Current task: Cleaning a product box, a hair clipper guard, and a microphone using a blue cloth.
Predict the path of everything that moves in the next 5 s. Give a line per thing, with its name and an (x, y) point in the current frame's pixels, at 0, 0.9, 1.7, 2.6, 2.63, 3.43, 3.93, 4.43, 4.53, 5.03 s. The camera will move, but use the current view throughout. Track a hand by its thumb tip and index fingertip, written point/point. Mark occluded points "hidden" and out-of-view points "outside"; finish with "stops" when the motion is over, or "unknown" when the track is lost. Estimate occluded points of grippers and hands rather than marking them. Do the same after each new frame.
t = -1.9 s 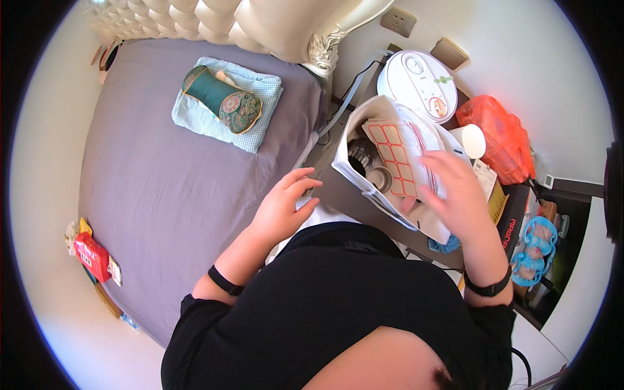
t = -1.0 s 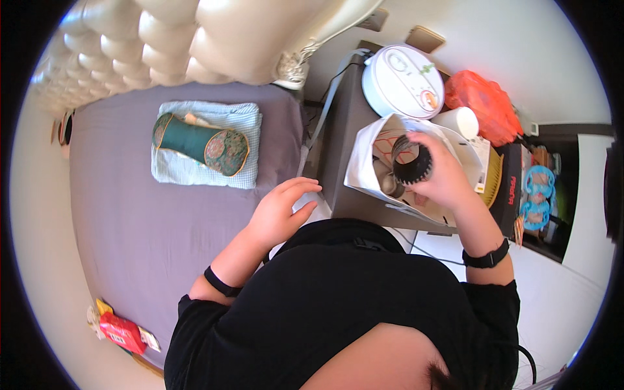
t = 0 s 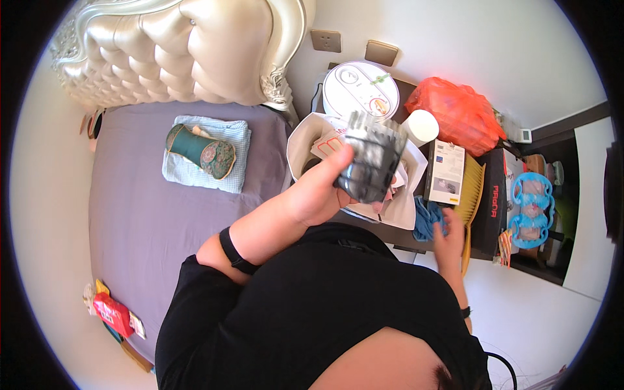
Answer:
black hair clipper guard: (371, 158) (430, 218) (489, 250) (324, 248) (323, 251) outside outside outside outside outside
blue cloth: (427, 218) (437, 230) (491, 245) (357, 264) (356, 268) outside outside outside outside outside
left hand: (345, 141)/(390, 157) (435, 236)/(427, 178) (470, 268)/(479, 188) (341, 282)/(349, 207) (339, 286)/(351, 213) outside/(401, 379) outside outside outside outside/(359, 388)
right hand: (435, 228)/(447, 211) (436, 232)/(433, 219) (490, 228)/(478, 202) (363, 263)/(372, 228) (362, 268)/(375, 233) outside/(386, 386) outside outside outside unknown

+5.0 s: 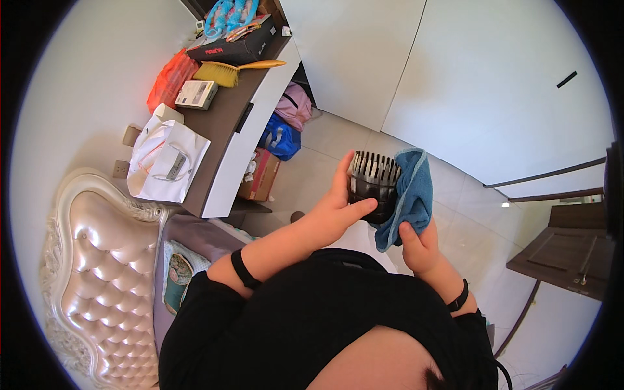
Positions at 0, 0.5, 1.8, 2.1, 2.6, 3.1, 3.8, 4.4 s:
black hair clipper guard: (372, 185) (344, 213) (292, 263) (299, 264) (302, 255) (320, 218) (323, 225) (304, 262)
blue cloth: (381, 207) (379, 226) (327, 280) (334, 273) (341, 262) (354, 222) (352, 241) (331, 275)
left hand: (374, 204)/(357, 157) (350, 237)/(342, 182) (296, 289)/(295, 232) (300, 288)/(299, 232) (303, 283)/(303, 225) (309, 243)/(316, 192) (307, 228)/(316, 206) (301, 285)/(301, 239)

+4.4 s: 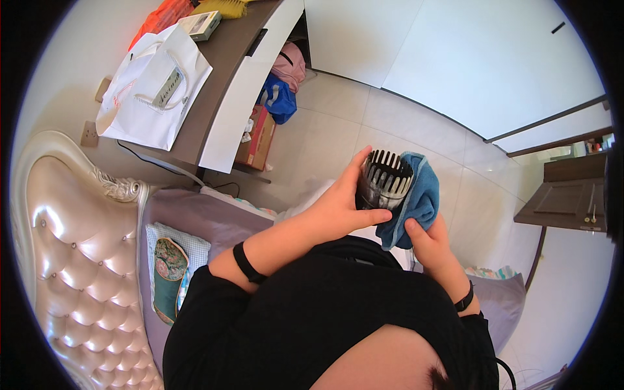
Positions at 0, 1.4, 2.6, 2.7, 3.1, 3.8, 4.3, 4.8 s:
black hair clipper guard: (384, 182) (369, 218) (355, 230) (354, 228) (345, 219) (340, 225) (342, 227) (342, 235)
blue cloth: (418, 199) (401, 223) (394, 231) (393, 229) (383, 240) (372, 237) (374, 243) (381, 241)
left hand: (387, 219)/(372, 152) (370, 250)/(370, 192) (348, 247)/(351, 200) (348, 248)/(349, 198) (351, 256)/(344, 193) (341, 243)/(349, 203) (342, 243)/(334, 185) (336, 262)/(336, 194)
right hand: (404, 222)/(407, 189) (383, 252)/(387, 218) (378, 258)/(375, 232) (379, 257)/(377, 230) (369, 268)/(366, 241) (363, 265)/(361, 237) (366, 269)/(364, 243) (375, 259)/(370, 229)

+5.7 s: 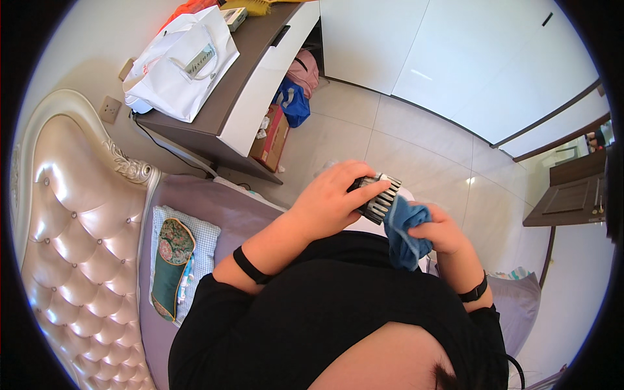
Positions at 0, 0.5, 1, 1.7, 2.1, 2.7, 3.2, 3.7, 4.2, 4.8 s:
black hair clipper guard: (378, 198) (365, 177) (373, 175) (362, 165) (377, 172) (374, 171) (377, 168) (378, 146) (369, 147) (366, 167)
blue cloth: (407, 232) (415, 198) (380, 216) (422, 205) (416, 198) (416, 189) (385, 202) (373, 186) (369, 193) (405, 172)
left hand: (357, 204)/(386, 184) (358, 179)/(353, 150) (377, 191)/(357, 155) (340, 148)/(364, 154) (364, 159)/(378, 158) (352, 156)/(382, 156) (370, 182)/(369, 155) (364, 163)/(371, 148) (361, 163)/(364, 142) (371, 174)/(370, 155)
right hand: (411, 231)/(395, 216) (412, 220)/(409, 197) (385, 225)/(387, 208) (429, 216)/(418, 179) (422, 204)/(412, 173) (414, 208)/(407, 174) (394, 227)/(386, 202) (388, 205)/(379, 176) (384, 208)/(372, 184) (398, 197)/(392, 169)

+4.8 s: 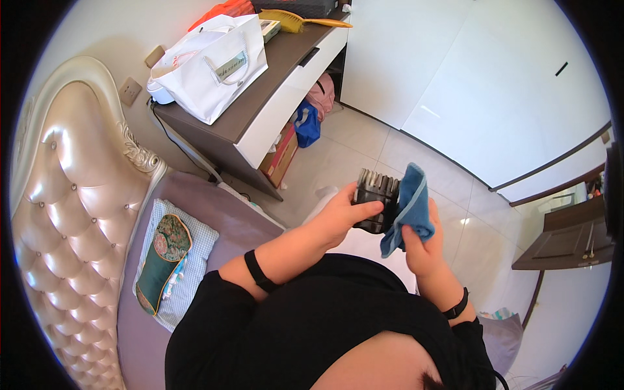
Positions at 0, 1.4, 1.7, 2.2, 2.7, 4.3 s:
black hair clipper guard: (375, 199) (355, 182) (362, 200) (359, 212) (355, 212) (270, 157)
blue cloth: (410, 208) (377, 198) (396, 187) (398, 195) (385, 203) (351, 179)
left hand: (380, 206)/(380, 188) (352, 188)/(349, 165) (353, 198)/(352, 172) (349, 215)/(352, 181) (344, 213)/(346, 183) (292, 176)/(257, 142)
right hand: (401, 229)/(400, 204) (377, 214)/(379, 188) (381, 210)/(389, 176) (380, 213)/(386, 187) (372, 229)/(375, 194) (336, 203)/(342, 177)

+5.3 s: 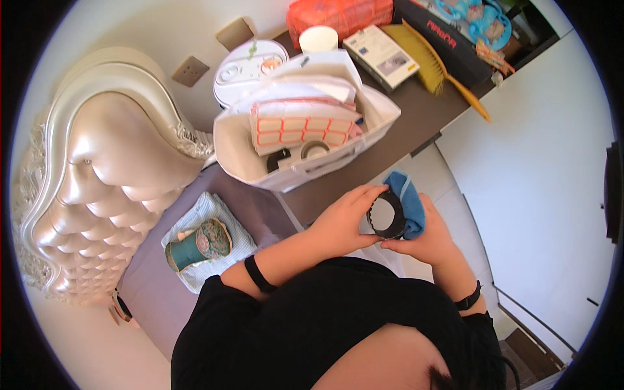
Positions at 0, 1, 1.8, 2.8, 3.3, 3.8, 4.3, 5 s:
black hair clipper guard: (386, 214) (426, 102) (419, 95) stops
blue cloth: (408, 203) (436, 97) (453, 99) (365, 75) (424, 63) (447, 83) (451, 122) (458, 107)
small round metal cup: (315, 151) (315, 151) (315, 151) (323, 158) (305, 109) (420, 120) (422, 128) (402, 129)
left hand: (377, 238)/(387, 186) (437, 130)/(410, 107) (427, 148)/(412, 131) (316, 165)/(315, 165) (302, 127)/(290, 120) (430, 152)/(405, 116) (435, 145)/(415, 127) (417, 146)/(393, 129)
right hand: (387, 246)/(399, 194) (425, 123)/(428, 98) (446, 111)/(447, 88) (373, 61)/(360, 58) (443, 40)/(423, 37) (451, 68)/(440, 64) (447, 114)/(442, 112) (454, 96)/(448, 91)

